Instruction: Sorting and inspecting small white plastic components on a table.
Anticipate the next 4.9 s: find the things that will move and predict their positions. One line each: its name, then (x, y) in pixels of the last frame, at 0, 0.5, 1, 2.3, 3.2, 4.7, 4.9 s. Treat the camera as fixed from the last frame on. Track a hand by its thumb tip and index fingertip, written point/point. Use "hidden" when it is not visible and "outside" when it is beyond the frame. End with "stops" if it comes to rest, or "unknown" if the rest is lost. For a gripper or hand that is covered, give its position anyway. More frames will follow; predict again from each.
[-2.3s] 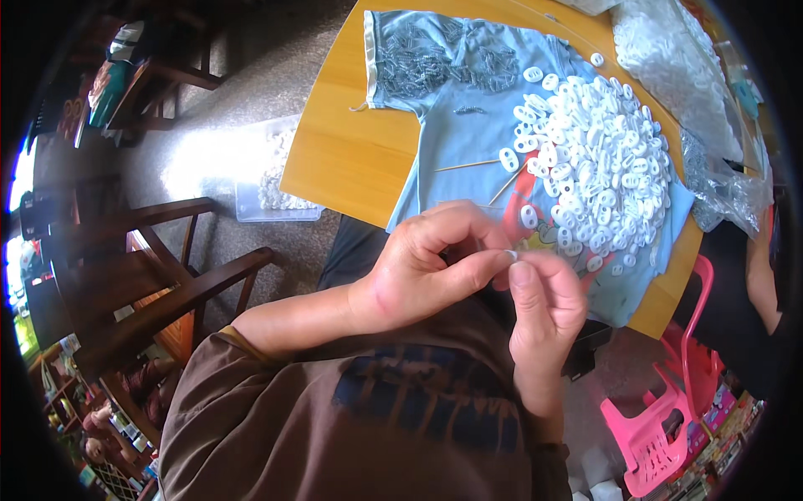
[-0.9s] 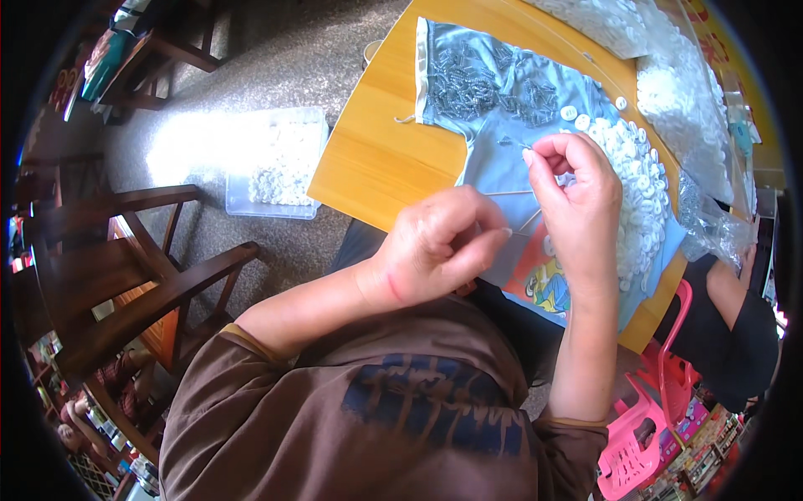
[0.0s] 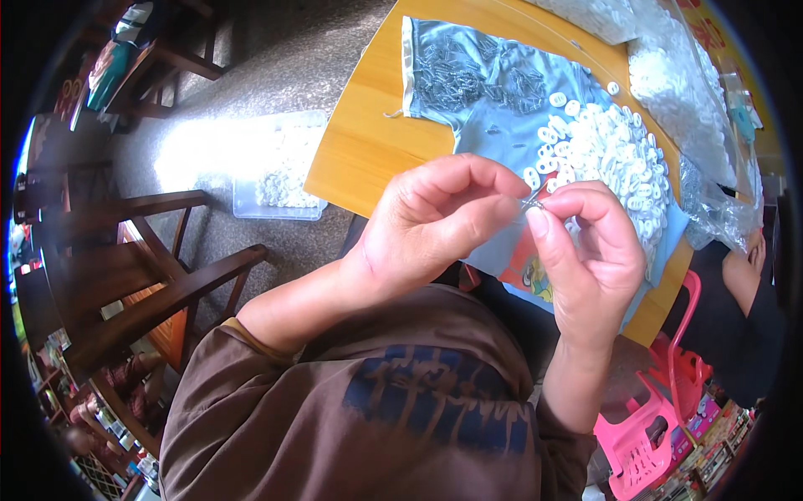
small white plastic insert: hidden hidden hidden (527, 272) (526, 265) (520, 259) (508, 236)
small metal spring: (529, 203) (523, 219) (505, 225) (548, 256) (535, 269) (529, 265) (520, 240)
left hand: (506, 205)/(520, 192) (503, 220)/(503, 219) (486, 220)/(490, 222) (516, 265)/(531, 248) (515, 270)/(524, 251) (507, 264)/(519, 246) (494, 240)/(505, 218)
right hand: (538, 210)/(550, 210) (527, 225)/(542, 220) (522, 208)/(532, 201) (553, 264)/(552, 253) (542, 274)/(540, 269) (533, 270)/(538, 259) (547, 246)/(555, 230)

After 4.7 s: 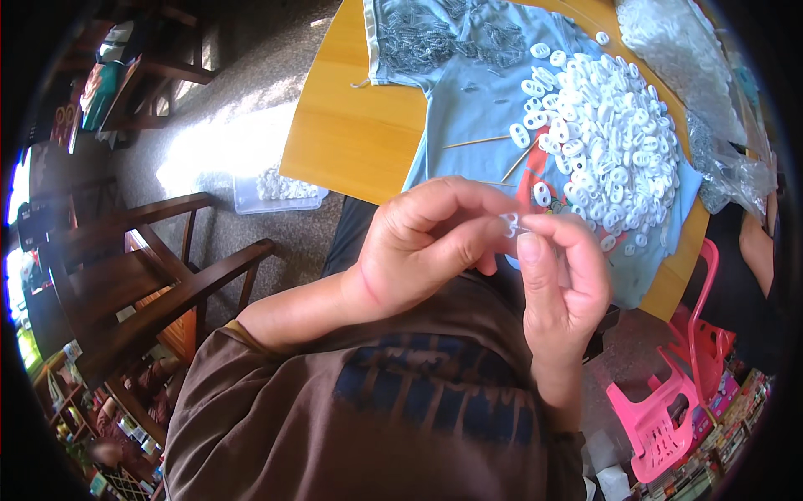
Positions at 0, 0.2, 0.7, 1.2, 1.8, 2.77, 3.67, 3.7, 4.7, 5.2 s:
small white plastic insert: (511, 224) (493, 199) (457, 169) (458, 166) (480, 181) (517, 213) (525, 228) (525, 228) (540, 266) hidden
small metal spring: (522, 230) (509, 202) (475, 170) (475, 166) (499, 183) hidden hidden hidden hidden hidden
white oval two-hole plastic shell: (519, 135) (519, 135) (516, 131) (518, 134) (554, 185) (535, 215) (538, 223) (538, 223) (550, 264) (536, 253)
left hand: (495, 231)/(508, 210) (478, 205)/(489, 179) (439, 173)/(450, 151) (440, 171)/(451, 149) (458, 182)/(473, 159) (501, 221)/(513, 193) (502, 245)/(522, 190) (503, 246)/(523, 192) (518, 288)/(529, 249) (516, 268)/(518, 252)
right hand: (527, 237)/(532, 224) (542, 208)/(549, 190) (531, 150)/(532, 126) (528, 147)/(527, 126) (566, 182)/(553, 154) (540, 226)/(544, 188) (524, 241)/(545, 180) (524, 242)/(546, 179) (552, 287)/(548, 223) (548, 271)/(535, 220)

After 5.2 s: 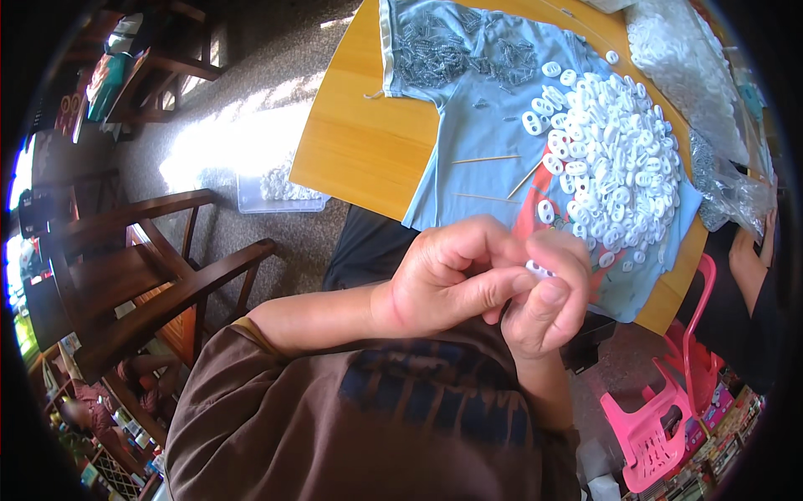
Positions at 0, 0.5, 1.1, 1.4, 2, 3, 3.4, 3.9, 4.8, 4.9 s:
white oval two-hole plastic shell: (538, 269) (495, 252) hidden hidden hidden hidden hidden hidden hidden hidden
small white plastic insert: hidden hidden hidden hidden hidden (493, 124) (480, 142) hidden hidden hidden
left hand: (518, 283)/(521, 268) (475, 257)/(478, 239) (216, 168)/(204, 150) (417, 135)/(428, 109) (524, 152)/(531, 134) (514, 134)/(506, 121) (472, 154)/(475, 138) (475, 167)/(483, 150) stops
right hand: (549, 288)/(539, 238) (505, 289)/(526, 227) (517, 265)/(519, 242) (502, 295)/(502, 277) (490, 356)/(494, 352) (478, 340)/(480, 335) (541, 242)/(548, 217) (556, 155)/(562, 131) (565, 131)/(569, 128) (564, 128)/(569, 126)

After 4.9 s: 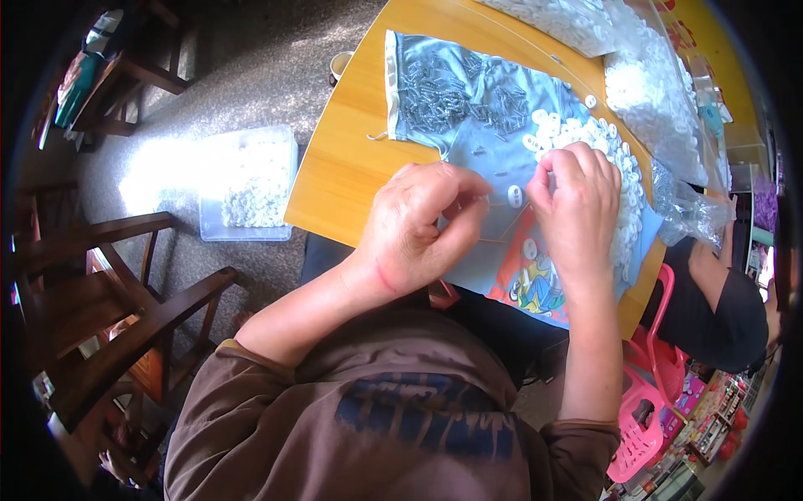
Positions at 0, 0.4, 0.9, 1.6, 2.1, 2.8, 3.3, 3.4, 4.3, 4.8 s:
small white plastic insert: hidden (486, 200) (535, 285) (534, 301) (529, 300) (524, 307) (520, 304) (519, 302) (477, 244) (494, 255)
small metal spring: hidden hidden hidden hidden hidden hidden hidden hidden (486, 255) (503, 268)
left hand: (475, 209)/(480, 195) (476, 209)/(483, 190) (523, 288)/(530, 270) (520, 305)/(538, 292) (516, 307)/(530, 294) (502, 308)/(528, 296) (503, 309)/(522, 294) (503, 309)/(522, 293) (466, 249)/(476, 231) (484, 260)/(496, 235)
right hand: (548, 172)/(554, 171) (553, 224)/(561, 217) (543, 306)/(561, 288) (537, 313)/(557, 300) (535, 311)/(552, 298) (530, 314)/(548, 302) (527, 314)/(545, 301) (529, 314)/(547, 298) (530, 258)/(541, 244) (542, 252)/(545, 234)

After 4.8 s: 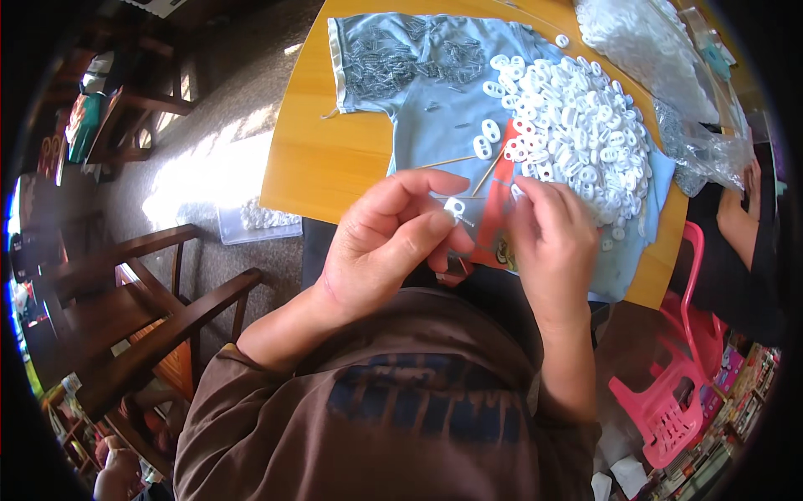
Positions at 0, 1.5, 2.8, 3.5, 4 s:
small white plastic insert: (454, 208) (499, 237) (504, 265) (507, 274) (509, 272)
white oval two-hole plastic shell: (517, 192) (513, 243) (517, 262) (515, 270) (521, 268)
left hand: (440, 213)/(457, 187) (484, 251)/(498, 220) (494, 280)/(517, 222) (491, 292)/(517, 234) (489, 288)/(520, 242)
right hand: (529, 205)/(526, 184) (524, 251)/(524, 224) (508, 278)/(519, 229) (508, 292)/(515, 230) (522, 277)/(525, 225)

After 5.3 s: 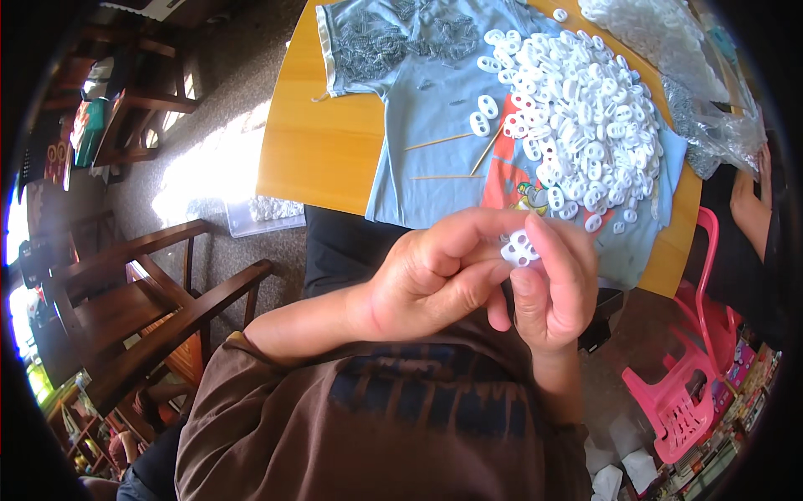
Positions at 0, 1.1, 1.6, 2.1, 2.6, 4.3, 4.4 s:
white oval two-hole plastic shell: (523, 248) (522, 258) (513, 254) (517, 259) (516, 261) (514, 256) (512, 263)
left hand: (495, 274)/(525, 218) (493, 280)/(516, 236) (490, 272)/(508, 242) (493, 280)/(514, 242) (490, 279)/(517, 243) (499, 267)/(504, 234) (496, 271)/(503, 238)
right hand: (508, 268)/(532, 214) (519, 275)/(521, 227) (517, 266)/(516, 230) (514, 274)/(522, 230) (510, 276)/(525, 236) (531, 267)/(528, 243) (531, 267)/(529, 242)

